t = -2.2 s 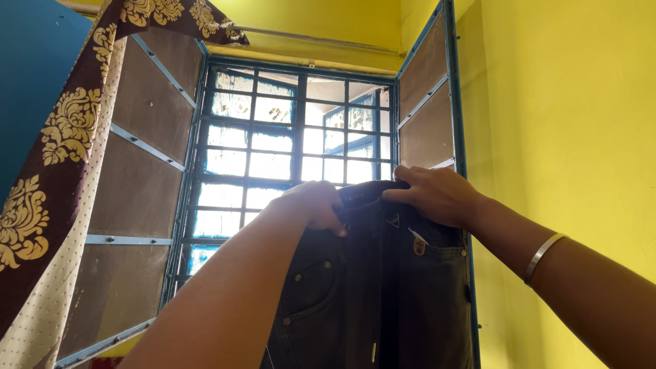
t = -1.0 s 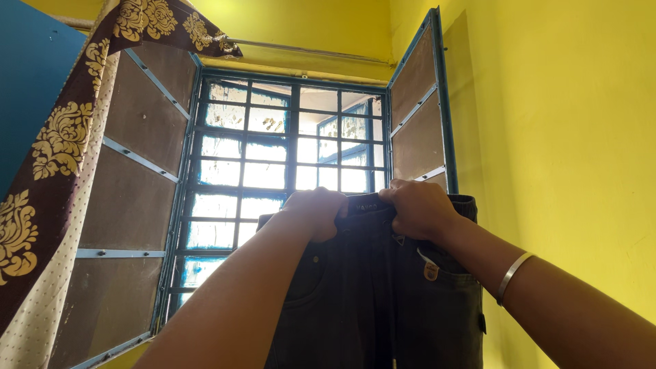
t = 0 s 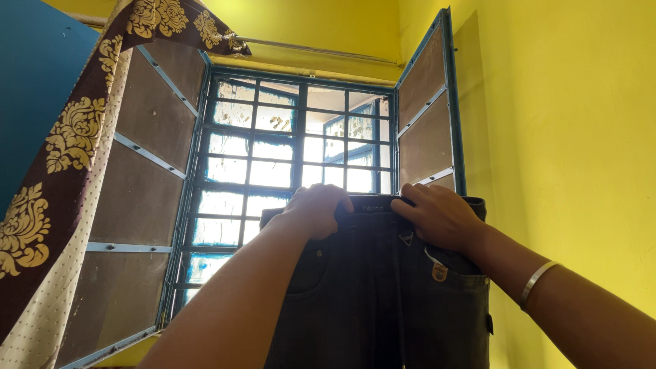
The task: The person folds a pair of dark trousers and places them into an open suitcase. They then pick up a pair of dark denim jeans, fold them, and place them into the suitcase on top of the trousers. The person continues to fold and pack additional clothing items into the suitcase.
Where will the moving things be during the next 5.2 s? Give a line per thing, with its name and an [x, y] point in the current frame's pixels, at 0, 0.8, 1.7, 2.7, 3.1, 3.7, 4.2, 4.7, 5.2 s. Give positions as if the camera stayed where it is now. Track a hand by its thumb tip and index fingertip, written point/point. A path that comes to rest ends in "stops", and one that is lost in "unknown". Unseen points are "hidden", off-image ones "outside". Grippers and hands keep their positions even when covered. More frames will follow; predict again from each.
dark grey cargo trousers: [381, 293] [381, 297] [385, 293] [388, 296] [394, 299] [394, 302] [394, 307] [395, 312] [370, 308]
left hand: [331, 224]/[346, 211] [334, 220]/[354, 202] [337, 214]/[357, 202] [351, 208]/[359, 181] [357, 201]/[363, 175] [347, 214]/[333, 207] [385, 203]/[397, 196] [410, 234]/[387, 219] [374, 215]/[369, 182]
right hand: [415, 219]/[398, 205] [413, 209]/[381, 185] [410, 205]/[387, 187] [398, 216]/[413, 185] [389, 212]/[392, 188] [422, 197]/[419, 189] [418, 188]/[422, 179] [406, 195]/[414, 190] [403, 191]/[404, 193]

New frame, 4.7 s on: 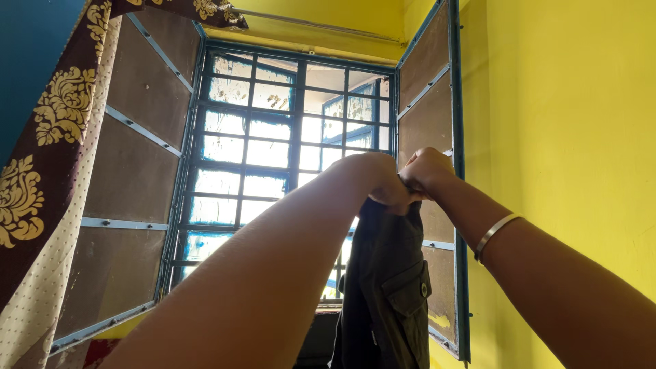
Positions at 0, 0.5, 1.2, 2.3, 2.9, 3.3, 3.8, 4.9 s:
dark grey cargo trousers: [384, 290] [360, 286] [346, 279] [367, 280] [376, 255] [365, 256] [358, 249] [356, 247]
left hand: [400, 213]/[379, 198] [365, 195]/[361, 161] [351, 183]/[338, 161] [368, 187]/[356, 179] [363, 210]/[345, 217] [350, 209]/[340, 199] [349, 186]/[345, 177] [339, 177]/[335, 168]
right hand: [399, 176]/[407, 171] [396, 171]/[397, 174] [358, 187]/[365, 172] [376, 171]/[392, 174] [417, 119]/[438, 124] [418, 137]/[441, 122] [373, 181]/[358, 151] unknown

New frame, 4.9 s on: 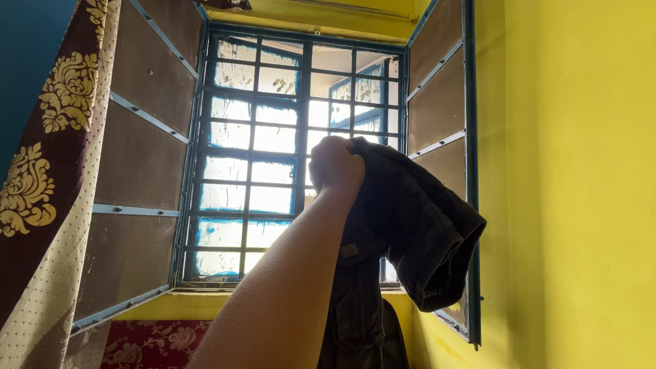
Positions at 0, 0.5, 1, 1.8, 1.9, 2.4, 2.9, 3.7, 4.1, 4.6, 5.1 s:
dark grey cargo trousers: [371, 228] [368, 230] [369, 227] [369, 231] [371, 233] [381, 229] [381, 185] [381, 210] [390, 217] [400, 218] [394, 214]
left hand: [354, 157]/[350, 149] [346, 155]/[346, 148] [350, 152]/[348, 148] [359, 159]/[358, 154] [362, 163]/[360, 156] [410, 202]/[355, 187] [368, 209]/[345, 203] [360, 158]/[357, 153] [366, 166]/[363, 155] [379, 193]/[365, 155] [349, 205]/[359, 172]

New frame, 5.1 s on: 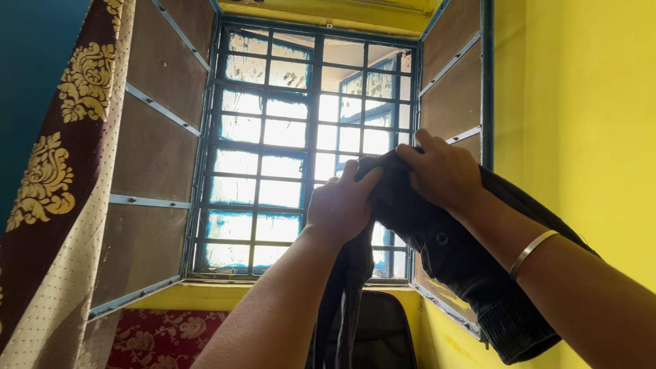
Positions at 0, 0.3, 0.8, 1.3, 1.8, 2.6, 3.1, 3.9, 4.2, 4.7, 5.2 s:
dark grey cargo trousers: [412, 213] [409, 214] [408, 222] [407, 226] [407, 234] [398, 249] [397, 260] [406, 253] [385, 256] [395, 262] [400, 244]
left hand: [366, 203]/[377, 170] [362, 210]/[369, 176] [343, 224]/[369, 191] [359, 216]/[362, 192] [367, 227]/[360, 204] [369, 180]/[376, 169] [374, 182]/[377, 175] [351, 201]/[359, 187] [362, 180]/[370, 171] [381, 228]/[376, 186] [352, 233]/[334, 233]
right hand: [412, 166]/[403, 150] [411, 170]/[398, 152] [411, 177]/[397, 161] [411, 183]/[400, 167] [403, 188]/[404, 171] [396, 187]/[394, 142] [383, 184]/[389, 155] [398, 192]/[389, 157] [374, 198]/[385, 162] [397, 185]/[405, 183] [401, 193]/[409, 180]

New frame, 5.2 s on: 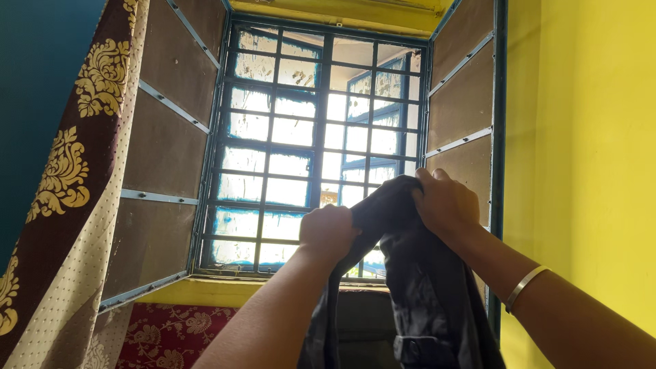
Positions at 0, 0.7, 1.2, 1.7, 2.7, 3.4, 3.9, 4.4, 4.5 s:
dark grey cargo trousers: [410, 241] [389, 250] [399, 243] [406, 240] [421, 211] [427, 270] [430, 285] [428, 284] [425, 299]
left hand: [362, 229]/[343, 229] [375, 180]/[361, 179] [352, 189]/[351, 188] [335, 195]/[337, 189] [291, 233]/[288, 229] [272, 303]/[279, 301] [288, 313]/[293, 309] [286, 322]/[288, 320] [279, 329]/[280, 328]
right hand: [412, 189]/[420, 176] [390, 207]/[414, 189] [412, 204]/[404, 164] [415, 205]/[401, 187] [459, 196]/[462, 175] [463, 256]/[467, 244] [458, 267]/[458, 258] [452, 260]/[441, 256] [444, 280]/[437, 278]

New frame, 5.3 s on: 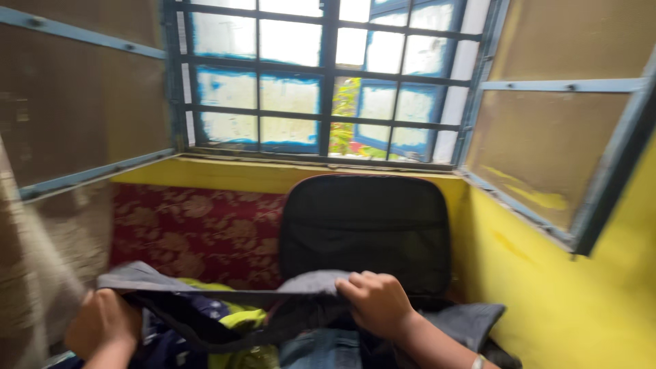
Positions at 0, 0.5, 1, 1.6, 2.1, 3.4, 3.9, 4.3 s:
dark grey cargo trousers: [308, 302] [204, 350] [176, 362] [178, 366] [188, 360] outside [227, 361] outside
left hand: [123, 302]/[113, 309] [58, 313]/[37, 327] [1, 337]/[50, 314] outside outside outside/[15, 334] [12, 355]/outside outside
right hand: [354, 303]/[340, 285] outside/[302, 366] outside outside outside outside/[43, 351] outside/[133, 368] outside/[289, 368]

